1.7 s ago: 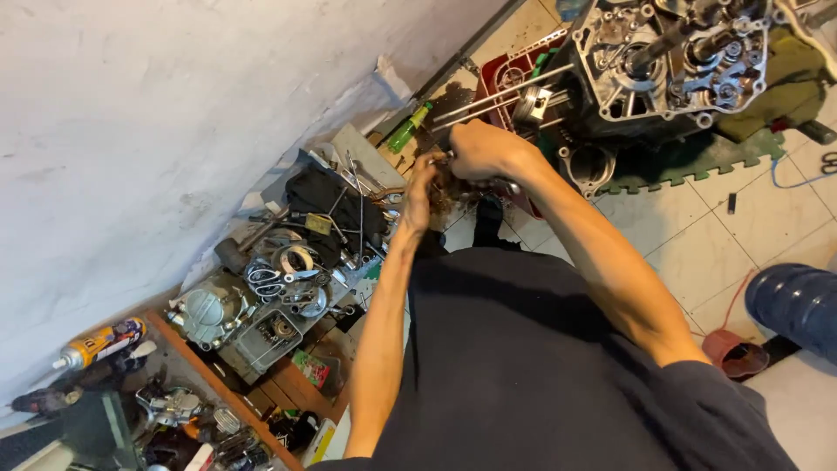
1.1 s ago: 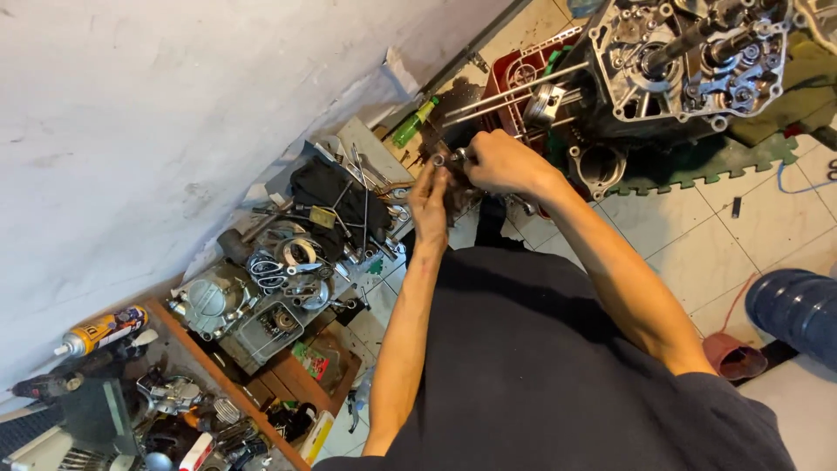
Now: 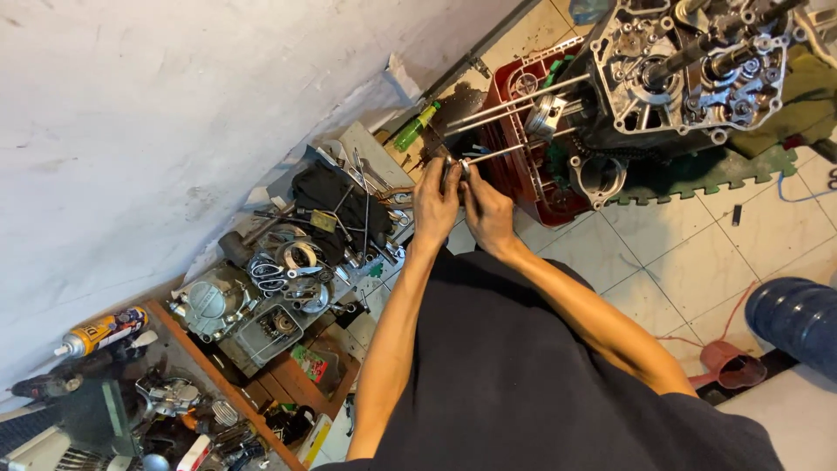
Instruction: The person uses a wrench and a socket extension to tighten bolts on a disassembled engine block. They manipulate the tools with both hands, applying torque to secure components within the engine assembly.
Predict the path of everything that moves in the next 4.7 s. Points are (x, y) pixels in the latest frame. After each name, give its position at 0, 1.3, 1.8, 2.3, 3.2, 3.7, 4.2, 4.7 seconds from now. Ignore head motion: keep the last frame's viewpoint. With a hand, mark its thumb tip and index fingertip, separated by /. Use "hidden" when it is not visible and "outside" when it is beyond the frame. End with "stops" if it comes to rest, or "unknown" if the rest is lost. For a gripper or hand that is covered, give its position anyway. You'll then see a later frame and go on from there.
large silver combination wrench: (466, 170) (482, 170) (465, 168) (466, 168) (467, 180) (466, 178) (476, 213) (460, 168)
right hand: (465, 185)/(470, 155) (480, 187)/(493, 179) (459, 190)/(469, 176) (475, 185)/(479, 176) (465, 191)/(477, 182) (459, 180)/(469, 175) (466, 193)/(467, 184) (458, 169)/(458, 159)

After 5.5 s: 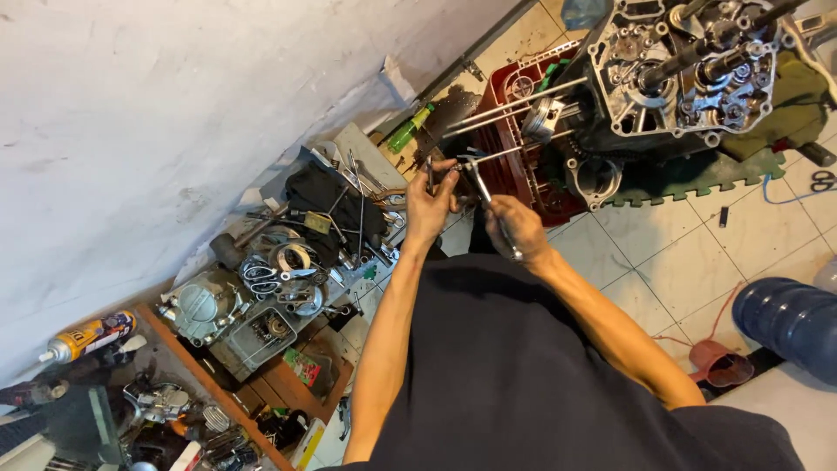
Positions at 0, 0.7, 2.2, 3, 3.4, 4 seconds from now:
large silver combination wrench: (493, 209) (471, 209) (472, 203) (479, 213) (500, 214) (535, 215)
small metal wrench: (430, 175) (433, 176) (442, 171) (444, 170) (441, 169) (452, 178)
left hand: (458, 176)/(456, 163) (458, 172)/(456, 162) (454, 162)/(445, 153) (454, 160)/(457, 165) (453, 155)/(464, 179) (462, 167)/(459, 164)
right hand: (489, 210)/(493, 207) (467, 210)/(470, 203) (472, 209)/(471, 205) (462, 210)/(475, 205) (451, 109)/(466, 142) (521, 188)/(520, 214)

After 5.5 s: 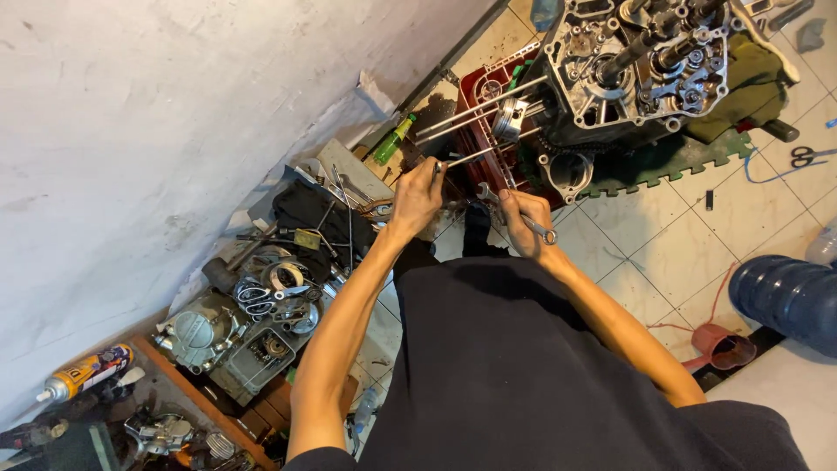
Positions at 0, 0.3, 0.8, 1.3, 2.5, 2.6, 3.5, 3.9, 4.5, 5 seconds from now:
large silver combination wrench: (519, 216) (487, 220) (453, 212) (453, 218) (451, 213) (444, 199) (455, 146) (514, 219) (499, 225) (501, 227)
small metal wrench: (434, 178) (425, 176) (417, 187) (419, 188) (415, 180) (414, 175) (419, 182) (423, 181) (418, 170) (413, 200)
left hand: (441, 173)/(442, 165) (440, 164)/(438, 172) (430, 178)/(428, 167) (430, 178)/(426, 171) (427, 170)/(433, 184) (425, 168)/(431, 183) (427, 172)/(431, 169) (432, 169)/(435, 176) (429, 160)/(431, 184) (421, 190)/(421, 184)
right hand: (504, 191)/(503, 218) (467, 217)/(480, 219) (436, 224)/(450, 217) (435, 213)/(445, 207) (435, 217)/(450, 213) (437, 209)/(445, 204) (419, 145)/(428, 154) (487, 195)/(495, 225) (470, 207)/(482, 233) (473, 207)/(482, 233)

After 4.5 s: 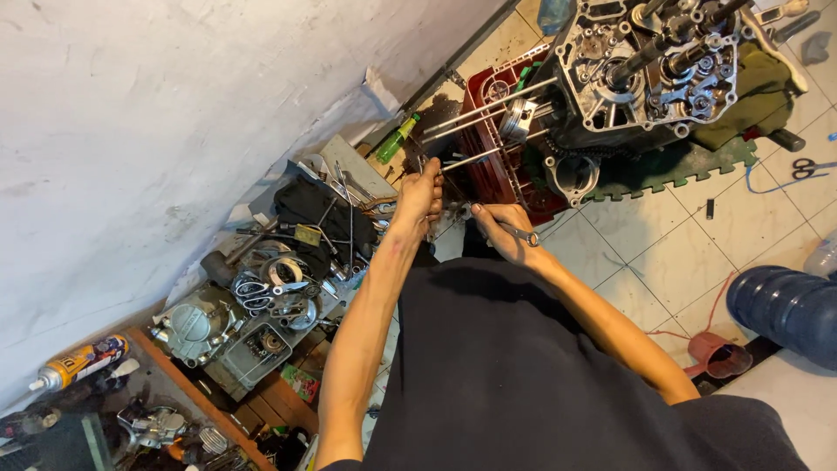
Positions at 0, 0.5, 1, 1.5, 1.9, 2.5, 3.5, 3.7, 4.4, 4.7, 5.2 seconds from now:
large silver combination wrench: (504, 225) (505, 227) (504, 224) (504, 225) (491, 221) (470, 183) (459, 219) (459, 219) (488, 224) (462, 229) (477, 165)
small metal wrench: (424, 167) (417, 198) (422, 201) (421, 200) (440, 222) (437, 215) (443, 228) (442, 226) (425, 183) (418, 173) (409, 179)
left hand: (435, 157)/(436, 183) (426, 188)/(426, 181) (433, 187)/(424, 167) (434, 190)/(425, 172) (440, 186)/(437, 174) (440, 185)/(441, 170) (437, 182)/(442, 168) (437, 181)/(441, 168) (443, 176)/(439, 175) (442, 169)/(442, 173) (430, 176)/(428, 172)
right hand: (475, 207)/(486, 233) (478, 207)/(486, 233) (478, 204)/(485, 231) (478, 204)/(483, 227) (470, 201)/(474, 210) (439, 178)/(450, 183) (435, 199)/(445, 202) (434, 200)/(448, 203) (471, 210)/(478, 214) (453, 220)/(462, 236) (453, 174)/(447, 182)

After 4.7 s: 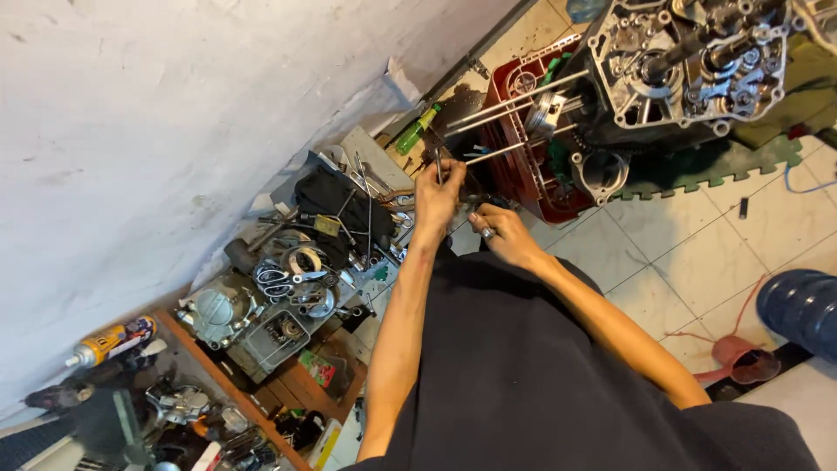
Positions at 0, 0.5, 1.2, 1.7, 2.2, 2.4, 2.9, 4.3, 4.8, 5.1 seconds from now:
large silver combination wrench: (481, 225) (498, 160) (496, 158) (510, 156) (507, 152) (504, 155) (499, 157) (483, 153) (499, 156) (517, 153)
small metal wrench: (438, 167) (429, 174) (438, 173) (445, 178) (435, 171) (427, 172) (429, 174) (438, 171) (448, 180) (452, 180)
right hand: (472, 216)/(481, 232) (474, 169)/(467, 177) (464, 174)/(462, 163) (475, 162)/(471, 159) (474, 161)/(472, 162) (466, 168)/(471, 160) (470, 168)/(463, 165) (460, 156)/(453, 170) (479, 157)/(477, 177) (499, 153)/(488, 154)

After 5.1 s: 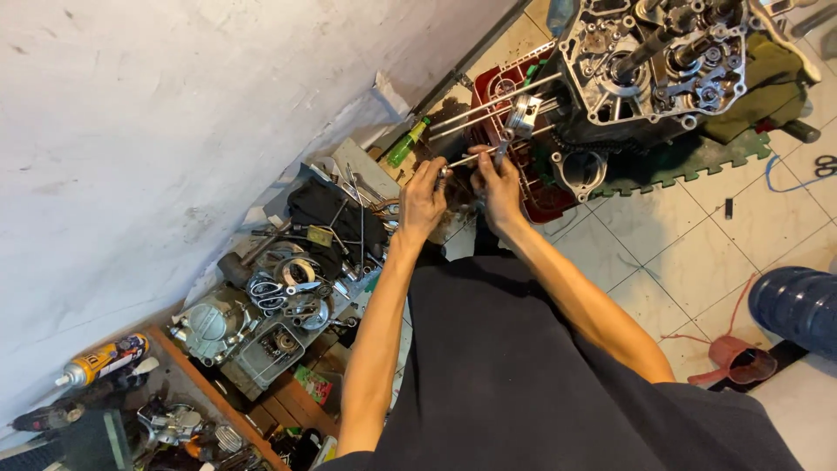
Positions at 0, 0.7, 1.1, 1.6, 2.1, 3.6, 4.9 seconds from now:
large silver combination wrench: (500, 153) (497, 162) (466, 188) (464, 179) (477, 161) (486, 174) (488, 173)
small metal wrench: (438, 182) (428, 180) (434, 190) (437, 189) (450, 222) (438, 185) hidden
left hand: (442, 177)/(444, 158) (443, 174)/(439, 157) (427, 178)/(437, 169) (445, 182)/(441, 159) (449, 186)/(459, 187) (452, 175)/(447, 159) (448, 162)/(448, 171)
right hand: (483, 154)/(472, 156) (475, 164)/(471, 170) (465, 193)/(462, 187) (462, 186)/(462, 171) (483, 153)/(493, 146) (478, 170)/(477, 168) (484, 173)/(475, 180)

